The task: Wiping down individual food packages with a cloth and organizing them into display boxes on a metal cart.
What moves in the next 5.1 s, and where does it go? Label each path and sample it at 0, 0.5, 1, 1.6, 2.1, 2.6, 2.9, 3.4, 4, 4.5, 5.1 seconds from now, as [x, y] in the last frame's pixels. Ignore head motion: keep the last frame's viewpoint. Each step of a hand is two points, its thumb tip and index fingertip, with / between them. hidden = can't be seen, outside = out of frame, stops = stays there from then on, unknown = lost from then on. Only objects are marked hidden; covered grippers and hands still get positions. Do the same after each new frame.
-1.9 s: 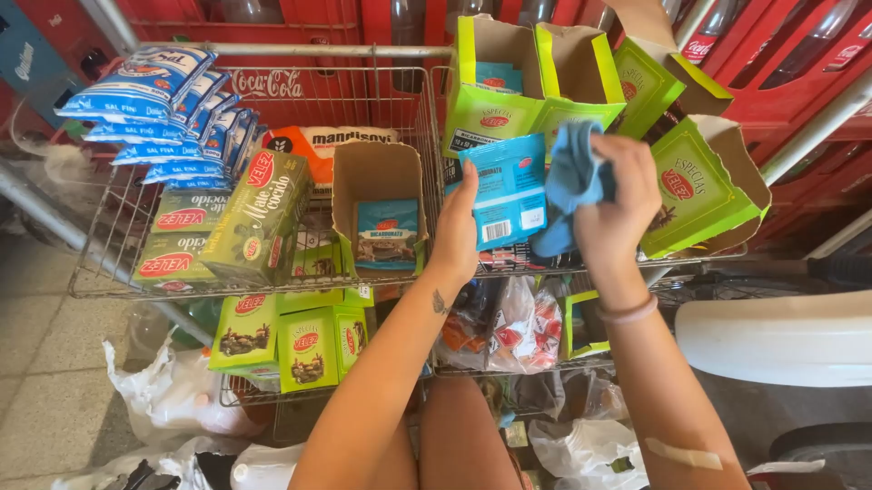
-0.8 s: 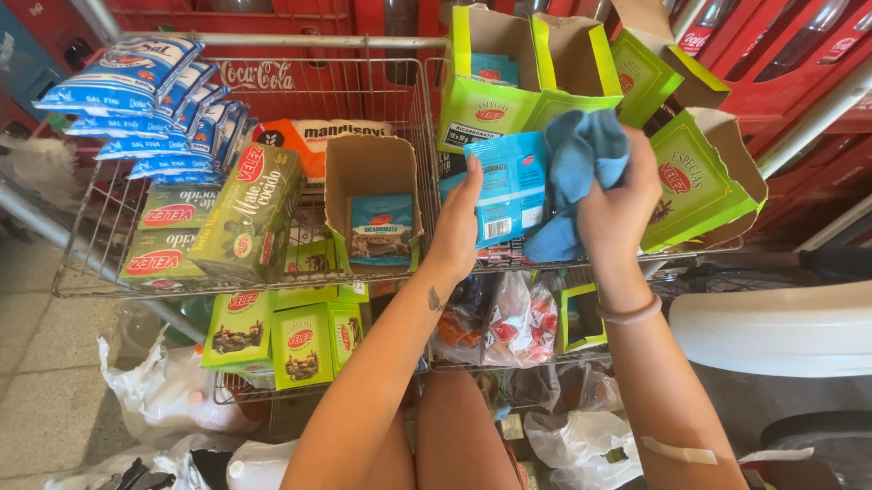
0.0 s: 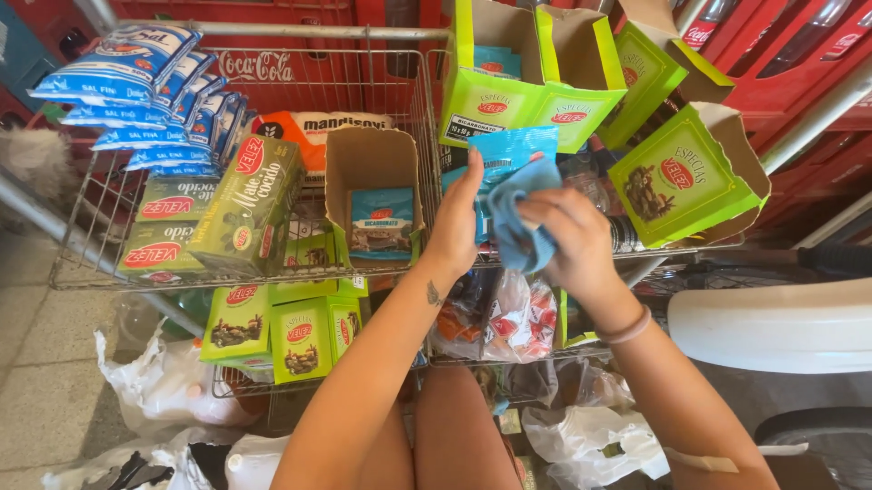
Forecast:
blue cleaning cloth: [520, 218] [576, 185] [569, 212] [534, 236] [578, 204] [566, 207] [565, 207] [563, 206] [524, 222] stops
blue bicarbonate packet: [510, 166] [497, 174] [509, 157] [507, 158] [380, 151] [368, 180] [384, 200] [386, 217] [378, 221] stops
blue bicarbonate packet: [451, 181] [451, 181] [451, 181] [451, 181] [451, 181] [451, 181] [451, 181] [451, 181] [451, 181] [451, 181] [475, 188]
left hand: [477, 153]/[480, 154] [455, 148]/[459, 148] [467, 150]/[457, 140] [502, 167]/[506, 158] [359, 116]/[366, 126] [356, 160]/[352, 156] [372, 179]/[366, 167] [377, 160]/[379, 151] [489, 217]/[498, 213] [478, 212]/[481, 205] [476, 210]/[482, 191]
right hand: [510, 231]/[513, 210] [580, 149]/[595, 140] [556, 195]/[573, 165] [523, 235]/[524, 216] [576, 180]/[590, 169] [560, 191]/[577, 178] [559, 192]/[575, 177] [553, 187]/[568, 175] [505, 215]/[531, 211] [505, 208]/[518, 206] [488, 205]/[492, 186]

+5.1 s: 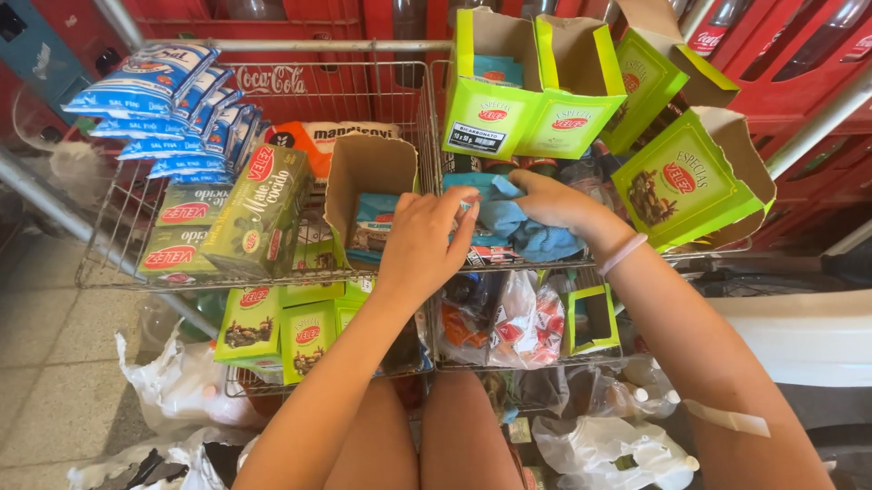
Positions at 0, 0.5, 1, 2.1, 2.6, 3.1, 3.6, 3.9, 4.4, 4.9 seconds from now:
blue cleaning cloth: [525, 225] [570, 184] [589, 186] [535, 182] [484, 235] [566, 155] [486, 217] [518, 228] [488, 192] [520, 229]
blue bicarbonate packet: [474, 193] [531, 171] [534, 164] [491, 188] [492, 175] [491, 192] [473, 171] [468, 186] [463, 189] [475, 189]
left hand: [472, 214]/[478, 196] [495, 202]/[484, 161] [512, 164]/[537, 172] [471, 159]/[486, 156] [462, 149]/[470, 197] [461, 157]/[472, 158] [452, 155]/[488, 148] [453, 151]/[478, 136] [458, 160]/[498, 168] [451, 156]/[466, 149]
right hand: [487, 210]/[493, 191] [558, 148]/[564, 152] [605, 129]/[625, 125] [532, 159]/[526, 137] [474, 231]/[469, 207] [569, 148]/[578, 116] [467, 217]/[477, 201] [496, 231]/[512, 206] [484, 194]/[489, 170] [499, 224]/[514, 210]

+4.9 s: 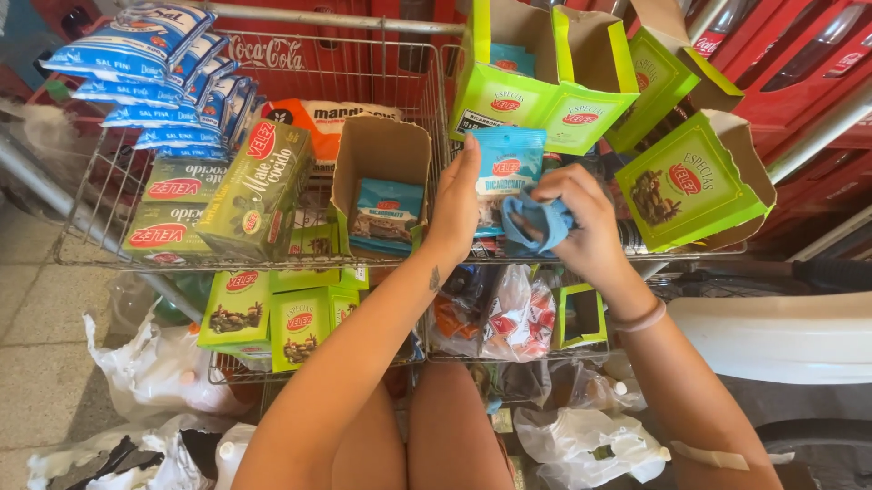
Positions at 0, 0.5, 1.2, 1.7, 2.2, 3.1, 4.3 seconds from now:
blue cleaning cloth: [535, 222] [503, 173] [564, 214] [565, 210] [524, 228] [541, 154] [570, 163]
blue bicarbonate packet: [504, 177] [492, 183] [504, 175] [530, 132] [505, 142] [506, 178] [506, 183]
left hand: [471, 143]/[481, 137] [467, 138]/[512, 148] [463, 140]/[465, 137] [554, 171]/[516, 121] [478, 151]/[498, 171] [485, 130]/[520, 146] [479, 139]/[511, 157]
right hand: [515, 216]/[531, 202] [499, 168]/[502, 145] [542, 194]/[546, 179] [556, 185]/[572, 180] [509, 216]/[510, 197] [549, 127]/[549, 115] [575, 126]/[581, 112]

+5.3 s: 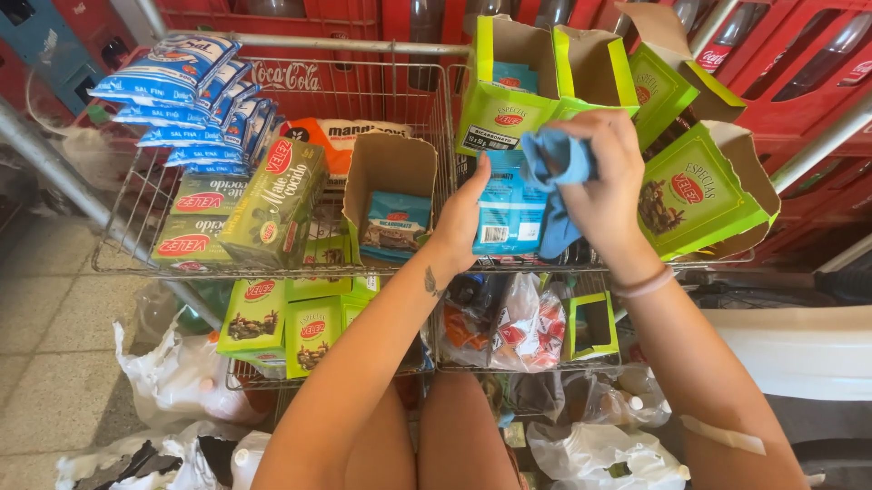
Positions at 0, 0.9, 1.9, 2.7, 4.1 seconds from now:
blue cleaning cloth: [556, 174] [527, 222] [609, 186] [608, 194] [583, 212]
blue bicarbonate packet: [508, 203] [504, 189] [515, 198] [528, 212] [550, 152]
left hand: [484, 160]/[515, 177] [477, 145]/[505, 166] [489, 151]/[487, 163] [516, 172]/[540, 183] [538, 182]/[538, 153]
right hand: [544, 141]/[549, 125] [521, 211]/[519, 194] [643, 158]/[668, 131] [612, 155]/[617, 147] [579, 162]/[594, 144]

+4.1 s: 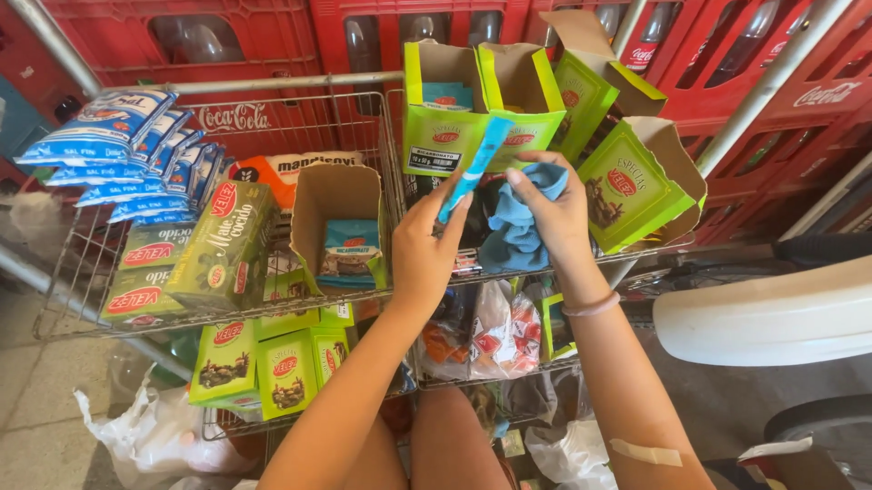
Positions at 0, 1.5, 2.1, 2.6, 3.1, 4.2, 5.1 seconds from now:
blue cleaning cloth: [520, 220] [513, 233] [509, 232] [505, 231] [509, 230] [501, 231] [415, 269]
blue bicarbonate packet: [474, 169] [413, 186] [329, 242] [349, 238] [353, 223] [344, 227] [317, 234]
open green cardboard display box: [339, 227] [339, 227] [339, 227] [339, 227] [333, 223] [332, 219] [313, 228]
left hand: [467, 199]/[464, 171] [383, 196]/[413, 218] [309, 261]/[308, 304] [330, 243]/[323, 276] [335, 239]/[329, 257] [352, 245]/[353, 243] [327, 248]/[343, 247]
right hand: [508, 173]/[522, 155] [508, 177]/[492, 201] [496, 184]/[486, 203] [492, 189]/[485, 206] [493, 191]/[486, 208] [484, 195]/[480, 212] [376, 266]/[369, 221]

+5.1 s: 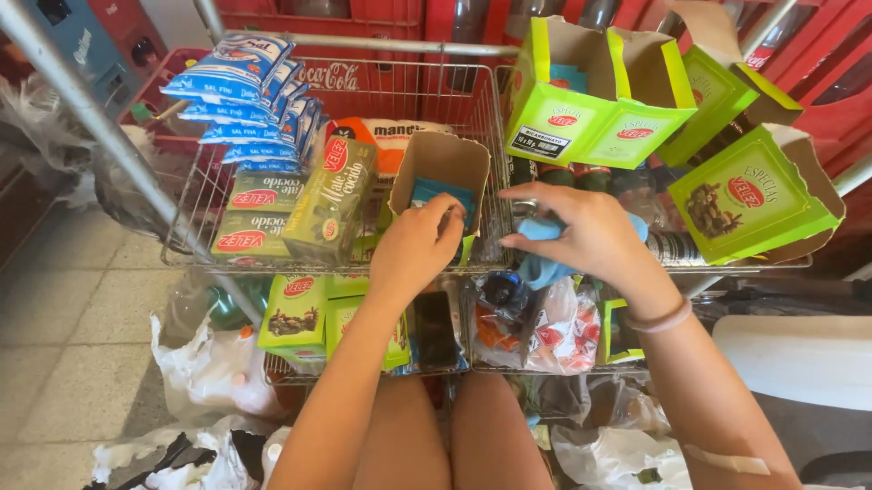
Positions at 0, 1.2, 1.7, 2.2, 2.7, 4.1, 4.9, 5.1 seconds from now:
blue cleaning cloth: [545, 249] [629, 203] [825, 259] [766, 259] [771, 290] [670, 291] [524, 284] [524, 279]
blue bicarbonate packet: [443, 200] [529, 119] [715, 200] [639, 202] hidden hidden hidden hidden
open green cardboard display box: [437, 193] [553, 103] [757, 178] [672, 184] [700, 195] [687, 187] stops
left hand: [456, 215]/[461, 217] [379, 194]/[391, 210] [388, 195]/[400, 213] [390, 194]/[403, 212] [393, 196]/[405, 212] [411, 192]/[421, 206] [439, 207]/[438, 207] [411, 201]/[374, 162]
right hand: [504, 240]/[504, 194] [616, 141]/[619, 153] [806, 200]/[821, 197] [743, 206]/[777, 214] [749, 227]/[768, 231] [712, 223]/[750, 223] [498, 206]/[509, 216] [499, 210]/[509, 216]

